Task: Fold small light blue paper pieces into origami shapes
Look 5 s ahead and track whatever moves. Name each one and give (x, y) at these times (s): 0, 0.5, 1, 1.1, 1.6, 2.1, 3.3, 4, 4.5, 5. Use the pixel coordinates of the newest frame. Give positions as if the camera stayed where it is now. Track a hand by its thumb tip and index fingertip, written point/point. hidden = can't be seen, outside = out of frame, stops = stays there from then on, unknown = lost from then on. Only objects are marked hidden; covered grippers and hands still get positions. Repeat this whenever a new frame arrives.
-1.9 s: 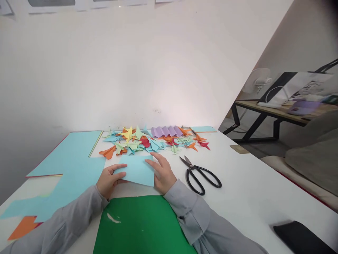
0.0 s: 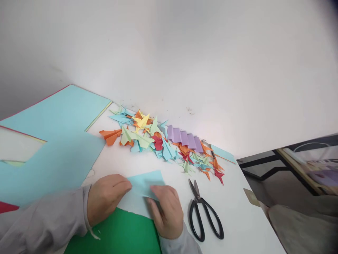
left hand: (126, 187)/(134, 189) (127, 183)/(128, 178) (125, 190)/(136, 189) (125, 189)/(135, 186) (135, 211)/(148, 198) (144, 223)/(148, 195) (143, 223)/(144, 196) (142, 225)/(145, 197) (141, 228)/(140, 195) (139, 227)/(139, 195)
right hand: (151, 199)/(149, 191) (150, 204)/(140, 197) (151, 199)/(146, 199) (153, 197)/(149, 201) (157, 191)/(157, 181) (155, 192)/(151, 184) (153, 192)/(152, 179) stops

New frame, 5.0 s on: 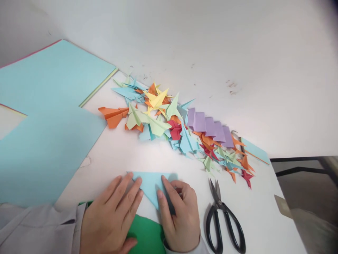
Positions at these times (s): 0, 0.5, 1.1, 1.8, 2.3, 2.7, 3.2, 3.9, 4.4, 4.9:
left hand: (142, 235)/(144, 194) (142, 237)/(143, 195) (142, 238)/(144, 196) (142, 238)/(144, 196) (142, 237)/(144, 196) (140, 237)/(144, 200) (141, 240)/(145, 201) (142, 243)/(147, 201) stops

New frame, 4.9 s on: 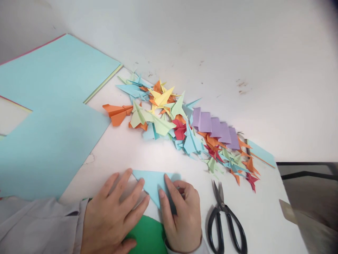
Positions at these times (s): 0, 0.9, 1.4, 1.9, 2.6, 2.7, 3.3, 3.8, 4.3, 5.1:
small light blue paper piece: (154, 183) (156, 190) (157, 194) (158, 189) (159, 191) (159, 191) (159, 195) (157, 190) (151, 184) (152, 176)
left hand: (144, 240)/(150, 198) (142, 240)/(146, 191) (142, 246)/(146, 190) (138, 216)/(143, 174) (150, 246)/(152, 191) (152, 251)/(154, 191) outside/(159, 216) (148, 248)/(158, 200) (146, 205)/(146, 174) (146, 181)/(146, 165)
right hand: (164, 192)/(165, 175) (169, 192)/(162, 176) (170, 189)/(162, 185) (171, 188)/(164, 185) (170, 188)/(165, 181) (170, 188)/(164, 181) (170, 187)/(165, 181) (171, 187)/(165, 181) (149, 204)/(147, 184) (141, 202)/(143, 181)

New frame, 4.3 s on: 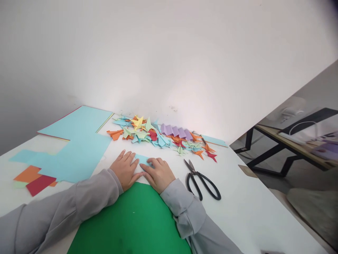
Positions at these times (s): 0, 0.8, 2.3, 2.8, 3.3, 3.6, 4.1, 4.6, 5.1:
small light blue paper piece: (143, 162) (143, 158) (145, 163) (146, 166) (143, 168) (143, 165) (142, 161) (146, 168) (146, 163)
left hand: (142, 173)/(139, 160) (140, 163)/(139, 157) (135, 156)/(136, 149) (133, 154)/(136, 151) (131, 156)/(136, 152) (132, 155)/(135, 154) (131, 157)/(136, 151) (130, 157)/(136, 151) (144, 167)/(140, 159)
right hand: (144, 171)/(141, 164) (138, 170)/(138, 163) (137, 177)/(138, 172) (145, 183)/(140, 183) (136, 157)/(136, 155) (134, 159)/(135, 159) (140, 176)/(139, 177) (152, 181)/(141, 178) (138, 183)/(136, 180)

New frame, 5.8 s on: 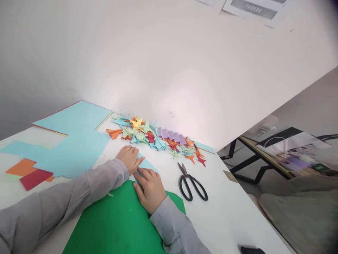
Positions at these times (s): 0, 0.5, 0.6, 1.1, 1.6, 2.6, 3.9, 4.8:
small light blue paper piece: (147, 165) (147, 164) (147, 163) (147, 166) (146, 165) (149, 162) (157, 162) (160, 166)
left hand: (143, 157)/(138, 153) (138, 156)/(137, 150) (139, 154)/(139, 147) (144, 157)/(144, 164) (143, 156)/(143, 161) (145, 158)/(146, 160) (147, 168)/(147, 171) (149, 168)/(149, 168)
right hand: (134, 184)/(132, 174) (149, 179)/(143, 176) (154, 175)/(147, 171) (165, 172)/(161, 163) (159, 171)/(155, 161) (155, 173)/(153, 167) (154, 170)/(158, 168) (153, 172)/(156, 166)

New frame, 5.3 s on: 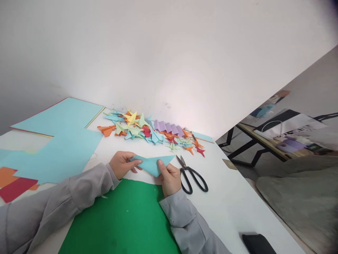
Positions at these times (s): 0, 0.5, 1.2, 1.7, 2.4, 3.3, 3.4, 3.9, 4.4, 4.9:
left hand: (144, 161)/(143, 163) (144, 158)/(143, 161) (144, 163)/(143, 163) (141, 166)/(144, 162) (143, 168)/(146, 164) (142, 165)/(144, 165) (143, 171)/(145, 163) (144, 168)/(142, 172) (145, 163)/(143, 169) (144, 161)/(144, 167)
right hand: (159, 162)/(160, 175) (151, 164)/(151, 168) (150, 167)/(153, 166) (152, 168)/(154, 165) (153, 166)/(155, 164) (153, 166)/(155, 164) (150, 168)/(153, 166) (146, 172)/(147, 169) (161, 160)/(155, 173) (149, 168)/(147, 174)

